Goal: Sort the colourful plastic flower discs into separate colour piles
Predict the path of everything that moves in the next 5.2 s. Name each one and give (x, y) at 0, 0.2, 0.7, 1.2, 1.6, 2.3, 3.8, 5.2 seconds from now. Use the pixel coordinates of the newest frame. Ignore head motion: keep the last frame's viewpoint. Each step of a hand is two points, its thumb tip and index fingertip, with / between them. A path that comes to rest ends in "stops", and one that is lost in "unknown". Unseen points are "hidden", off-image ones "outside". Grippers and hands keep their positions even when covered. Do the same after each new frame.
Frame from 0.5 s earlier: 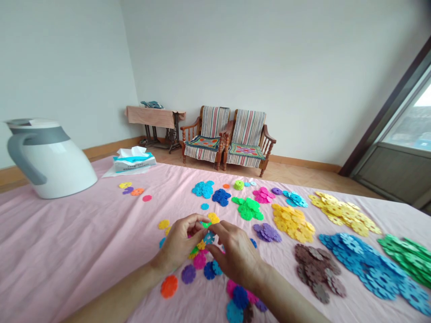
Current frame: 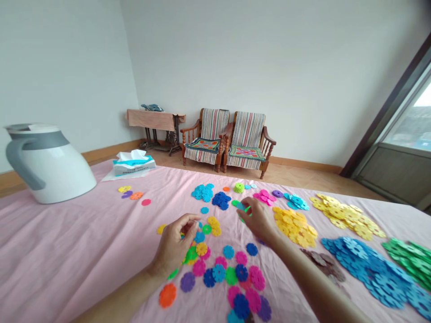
small turquoise flower disc: (242, 207) (255, 191) (248, 189) stops
left hand: (199, 225)/(202, 220) (193, 221)/(196, 217) (193, 221)/(196, 219) (194, 222)/(197, 220) (195, 222)/(197, 221) (193, 221)/(197, 219) (196, 226)/(192, 234) (223, 260)/(218, 266)
right hand: (240, 211)/(241, 207) (254, 193)/(256, 191) (250, 184)/(252, 183) (246, 189)/(251, 189) (249, 186)/(252, 188) (251, 192)/(250, 190) (238, 262)/(231, 266) (229, 263)/(230, 279)

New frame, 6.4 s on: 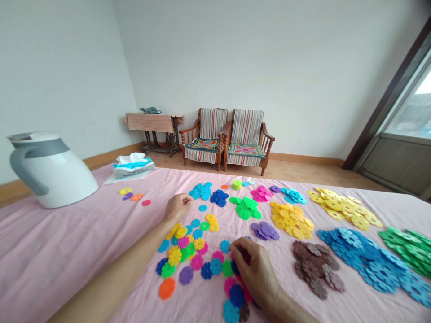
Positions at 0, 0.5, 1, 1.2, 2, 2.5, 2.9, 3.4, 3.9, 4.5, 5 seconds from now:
light blue flower disc: (203, 208) (203, 207) (192, 197) hidden hidden hidden hidden hidden hidden hidden hidden
yellow flower disc: (214, 227) (214, 227) (214, 227) (214, 227) (214, 227) (233, 232) (262, 217) hidden hidden hidden hidden
yellow flower disc: (209, 218) (209, 218) (209, 218) (209, 218) (209, 218) (209, 218) (209, 218) (209, 218) (209, 218) (217, 223) (295, 210)
left hand: (191, 203)/(194, 202) (202, 211)/(203, 207) (194, 199)/(193, 197) (203, 206)/(204, 206) (212, 213)/(212, 218) (234, 227)/(231, 232) (227, 227)/(227, 231) (190, 221)/(191, 222) (188, 225)/(190, 227) (189, 225)/(192, 226) (195, 229)/(197, 232)
right hand: (232, 246)/(230, 258) (232, 246)/(230, 259) (233, 248)/(230, 259) (232, 248)/(230, 258) (237, 244)/(233, 249) (246, 234)/(245, 243) (267, 219)/(266, 224) (295, 209)/(290, 209) (225, 231)/(220, 224) (220, 223)/(220, 220) (295, 209)/(293, 210)

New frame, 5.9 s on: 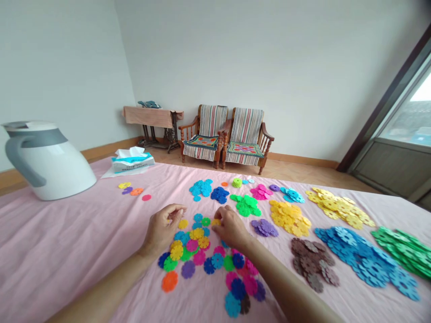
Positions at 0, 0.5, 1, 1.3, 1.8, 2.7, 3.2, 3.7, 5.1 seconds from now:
yellow flower disc: (215, 223) (280, 205) hidden hidden hidden hidden hidden hidden hidden
yellow flower disc: (199, 232) (199, 232) (199, 232) (199, 232) (198, 237) (296, 208) hidden hidden hidden
right hand: (217, 227)/(214, 221) (280, 204)/(278, 205) (281, 202)/(278, 202) (220, 230)/(214, 229) (203, 239)/(202, 244) (302, 208)/(298, 206) (261, 208)/(257, 208) (207, 249)/(203, 243) (267, 204)/(264, 204)

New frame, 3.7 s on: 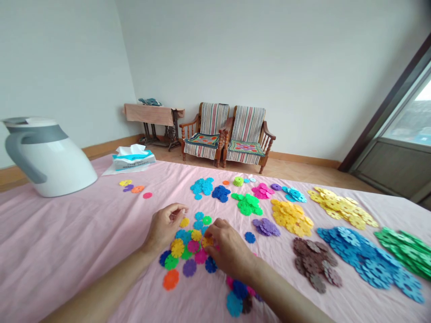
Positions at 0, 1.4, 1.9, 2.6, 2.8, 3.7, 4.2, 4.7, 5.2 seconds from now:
yellow flower disc: (196, 235) (196, 235) (196, 236) (277, 202) (298, 206) hidden hidden hidden hidden
yellow flower disc: (177, 248) (177, 248) (177, 248) (177, 248) (177, 248) (177, 248) (206, 260) (227, 259) (226, 261)
left hand: (186, 210)/(189, 210) (186, 210)/(188, 210) (184, 209)/(187, 209) (185, 210)/(188, 210) (185, 210)/(188, 210) (183, 208)/(186, 208) (185, 211)/(188, 211) (191, 239)/(199, 235) (196, 223)/(198, 230)
right hand: (209, 247)/(205, 241) (270, 203)/(266, 203) (204, 240)/(192, 240) (277, 202)/(276, 203) (298, 204)/(297, 205) (186, 273)/(183, 237) (210, 291)/(200, 258) (225, 262)/(219, 260) (225, 258)/(218, 254)

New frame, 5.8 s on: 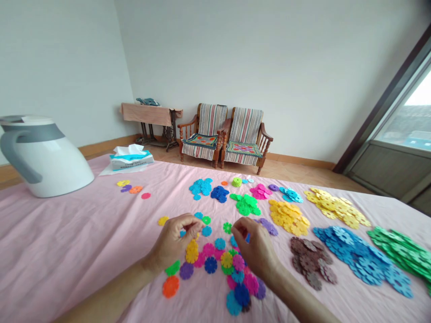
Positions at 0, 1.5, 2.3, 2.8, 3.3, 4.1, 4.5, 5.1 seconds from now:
green flower disc: (206, 220) (239, 207) hidden hidden hidden hidden hidden hidden
green flower disc: hidden hidden (232, 257) (242, 217) hidden hidden hidden hidden
pink flower disc: (208, 250) (208, 250) (208, 250) (208, 250) (208, 250) (210, 251) (261, 190) (261, 190)
pink flower disc: (218, 254) (218, 254) (218, 254) (218, 254) (218, 254) (252, 206) (262, 192) (263, 193)
left hand: (201, 225)/(204, 232) (182, 205)/(183, 211) stops
right hand: (236, 228)/(235, 237) (242, 207)/(240, 206) (235, 268)/(231, 253) (247, 217)/(246, 217) (240, 227)/(237, 230) (218, 248)/(214, 246) (262, 193)/(260, 193) (266, 194)/(262, 193)

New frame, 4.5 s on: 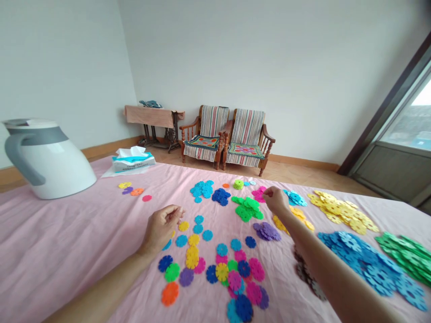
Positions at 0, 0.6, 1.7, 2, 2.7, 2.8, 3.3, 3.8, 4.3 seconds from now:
pink flower disc: (257, 270) (257, 270) (256, 269) (257, 266) (255, 260) (263, 256) (264, 192) hidden hidden
right hand: (264, 195)/(263, 196) (269, 197)/(265, 195) (260, 271)/(253, 257) (263, 277)/(256, 263) (259, 258)/(263, 259) (262, 253)/(264, 256) (263, 194)/(266, 198) (261, 208)/(259, 211) (246, 273)/(249, 259)

